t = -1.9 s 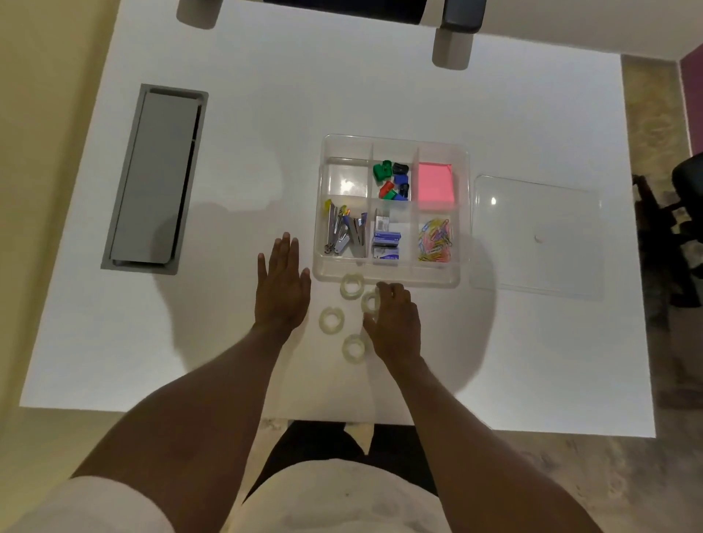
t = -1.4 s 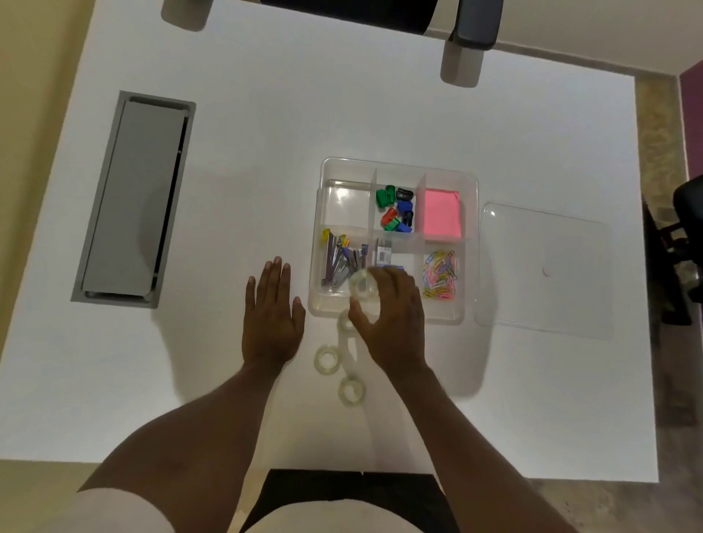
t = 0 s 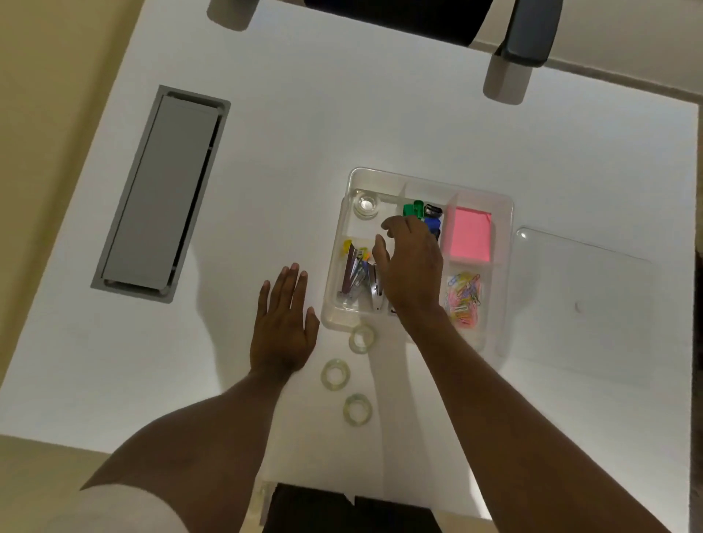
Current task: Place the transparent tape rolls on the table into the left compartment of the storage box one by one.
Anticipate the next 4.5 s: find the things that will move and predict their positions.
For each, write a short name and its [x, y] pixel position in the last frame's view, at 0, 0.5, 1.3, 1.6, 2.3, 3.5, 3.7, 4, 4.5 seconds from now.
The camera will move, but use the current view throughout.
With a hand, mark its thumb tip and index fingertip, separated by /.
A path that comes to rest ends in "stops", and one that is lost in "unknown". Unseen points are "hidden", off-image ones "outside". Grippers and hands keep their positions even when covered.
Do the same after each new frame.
transparent tape roll: [357, 410] [357, 410] [369, 334] [386, 226] [361, 218] stops
transparent tape roll: [362, 339] [362, 339] [362, 339] [362, 339] [362, 339] [363, 339] [361, 340] [351, 312] [384, 209]
right hand: [382, 238]/[386, 227] [358, 379]/[371, 366] [354, 342]/[378, 316] [382, 246]/[392, 214] [355, 228]/[368, 199] [348, 344]/[375, 333] [343, 347]/[371, 331] [333, 323]/[363, 301] [385, 223]/[390, 195]

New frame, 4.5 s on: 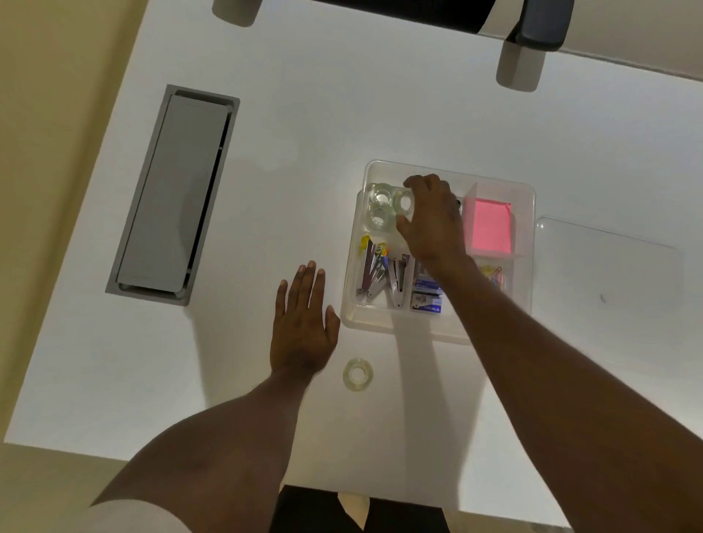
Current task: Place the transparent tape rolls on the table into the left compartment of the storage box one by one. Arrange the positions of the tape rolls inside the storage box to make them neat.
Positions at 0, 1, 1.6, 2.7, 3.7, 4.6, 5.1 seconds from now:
transparent tape roll: [357, 375] [357, 375] [356, 374] [411, 224] [400, 208] [397, 208] [395, 205]
left hand: [326, 306]/[315, 271] [326, 307]/[316, 270] [329, 307]/[316, 272] [326, 306]/[315, 271] [328, 307]/[317, 269] [367, 224]/[364, 208] [382, 209]/[376, 200]
right hand: [405, 216]/[409, 187] [402, 234]/[402, 219] [340, 387]/[360, 360] [402, 241]/[420, 212] [395, 215]/[410, 193] [404, 225]/[414, 197] [394, 219]/[409, 191]

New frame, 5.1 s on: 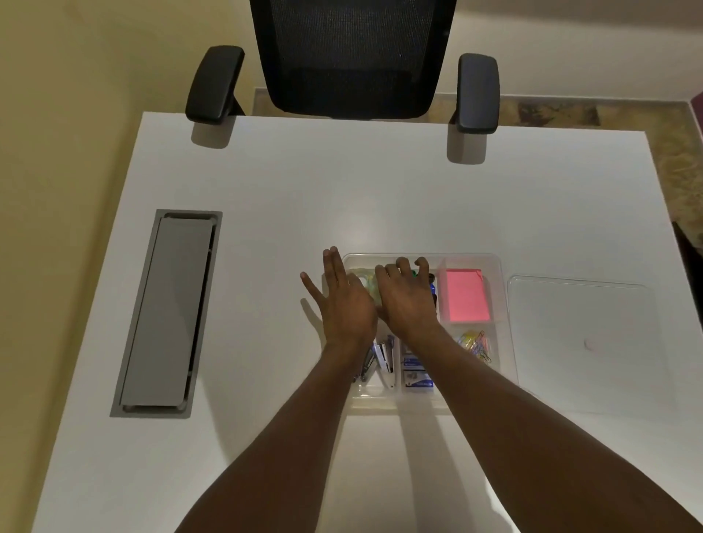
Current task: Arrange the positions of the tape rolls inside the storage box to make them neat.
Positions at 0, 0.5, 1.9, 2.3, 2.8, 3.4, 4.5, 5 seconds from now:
transparent tape roll: [373, 288] [374, 290] hidden hidden hidden hidden [381, 303] [378, 304]
left hand: [361, 296]/[355, 286] [365, 291]/[355, 283] [366, 307]/[360, 299] [365, 309]/[360, 307] [371, 299]/[361, 292] [366, 298]/[362, 286] [368, 305]/[365, 297] [364, 307]/[364, 298]
right hand: [374, 302]/[384, 274] [383, 304]/[384, 276] [392, 309]/[372, 289] [396, 307]/[372, 289] [394, 309]/[379, 292] [385, 319]/[383, 299] [399, 307]/[391, 289] [389, 316]/[387, 292]

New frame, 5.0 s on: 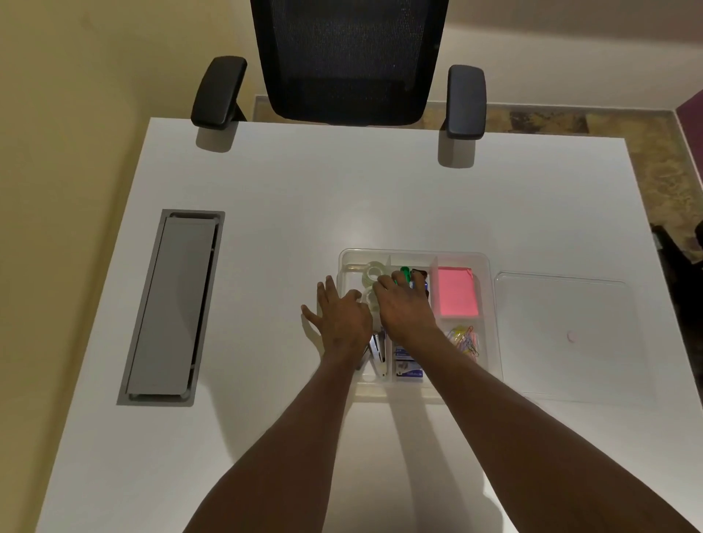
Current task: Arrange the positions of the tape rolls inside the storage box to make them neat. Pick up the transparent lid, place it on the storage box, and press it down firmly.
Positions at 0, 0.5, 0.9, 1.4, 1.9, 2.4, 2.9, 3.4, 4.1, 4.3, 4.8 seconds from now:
transparent plastic lid: [570, 336] [570, 336] [570, 336] [570, 336] [570, 336] [570, 336] [570, 336] [571, 338] [592, 341] [585, 326] [510, 280]
left hand: [358, 301]/[359, 293] [354, 312]/[340, 282] [361, 330]/[331, 302] [350, 332]/[331, 309] [370, 354]/[358, 334] [501, 389]/[499, 371] [551, 360]/[539, 337] [523, 346]/[494, 330] [528, 325]/[506, 311] [510, 310]/[495, 303] [410, 277]/[399, 267]
right hand: [382, 309]/[381, 286] [435, 313]/[450, 282] [471, 338]/[499, 316] [462, 346]/[492, 322] [494, 376]/[505, 363] [591, 388]/[590, 392] [652, 341]/[654, 345] [634, 339]/[649, 337] [675, 325]/[682, 323] [678, 312]/[682, 312] [636, 266]/[629, 258]

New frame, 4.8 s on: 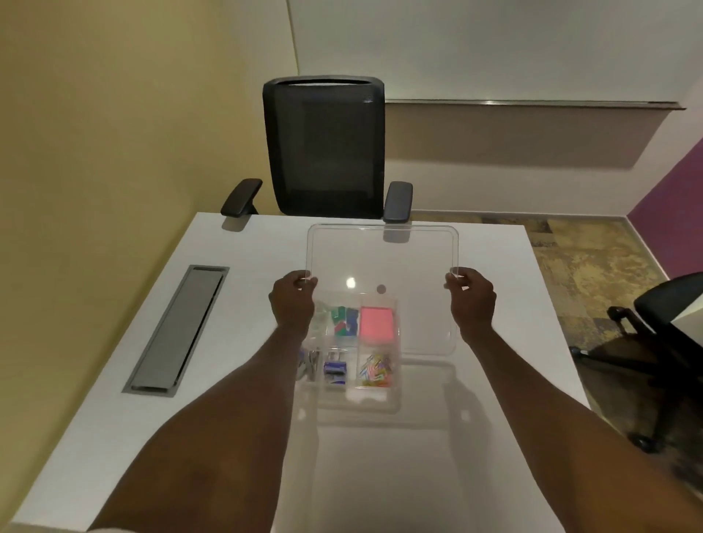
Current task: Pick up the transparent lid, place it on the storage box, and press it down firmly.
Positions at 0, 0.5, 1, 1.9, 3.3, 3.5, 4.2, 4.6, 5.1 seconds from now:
transparent plastic lid: [381, 289] [328, 276] [326, 304] [339, 336] stops
left hand: [312, 280]/[309, 277] [246, 268]/[257, 270] [259, 311]/[258, 307] [282, 331]/[278, 328] [287, 332]/[283, 333] [286, 332]/[282, 334] [293, 321]/[283, 308] [320, 324]/[309, 285] [317, 326]/[314, 287]
right hand: [452, 277]/[453, 275] [402, 270]/[403, 265] [399, 288]/[396, 296] [390, 333]/[401, 329] [388, 331]/[398, 331] [388, 331]/[398, 334] [386, 329]/[405, 323] [366, 315]/[386, 291] [365, 326]/[386, 291]

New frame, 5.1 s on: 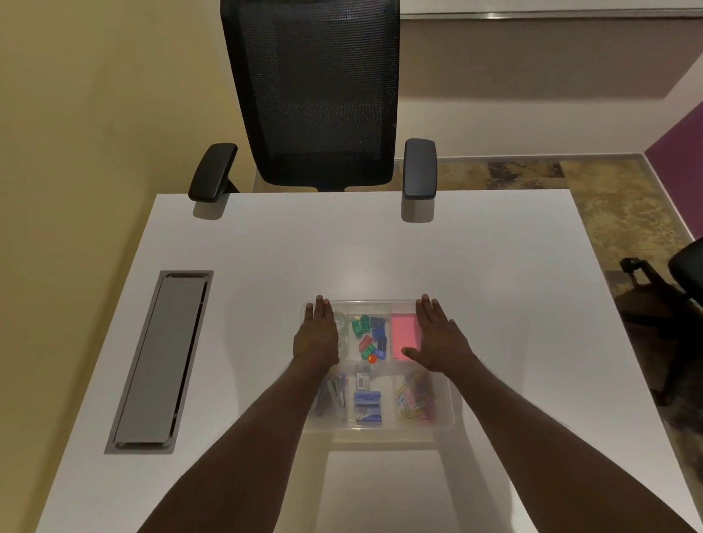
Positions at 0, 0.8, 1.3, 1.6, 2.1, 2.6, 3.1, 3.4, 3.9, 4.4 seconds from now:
transparent plastic lid: [373, 359] [372, 365] [373, 363] [372, 364] [371, 364] [370, 365] [370, 375] [371, 372] [368, 345] [367, 327]
clear compartment storage box: [371, 367] [371, 367] [371, 367] [371, 367] [371, 367] [371, 367] [369, 378] [371, 374] [369, 348] [367, 332]
left hand: [340, 351]/[330, 300] [387, 403]/[380, 335] [380, 386]/[362, 341] [311, 372]/[298, 372] [293, 374]/[304, 396] [293, 382]/[295, 397] [368, 427]/[354, 389] [365, 441]/[359, 403] [362, 405]/[358, 370] [362, 384]/[357, 352]
right hand: [401, 348]/[421, 299] [447, 385]/[434, 407] [444, 386]/[446, 397] [446, 385]/[446, 398] [445, 379]/[442, 394] [443, 379]/[448, 392] [379, 438]/[393, 400] [384, 446]/[383, 404] [375, 410]/[380, 372] [370, 390]/[377, 355]

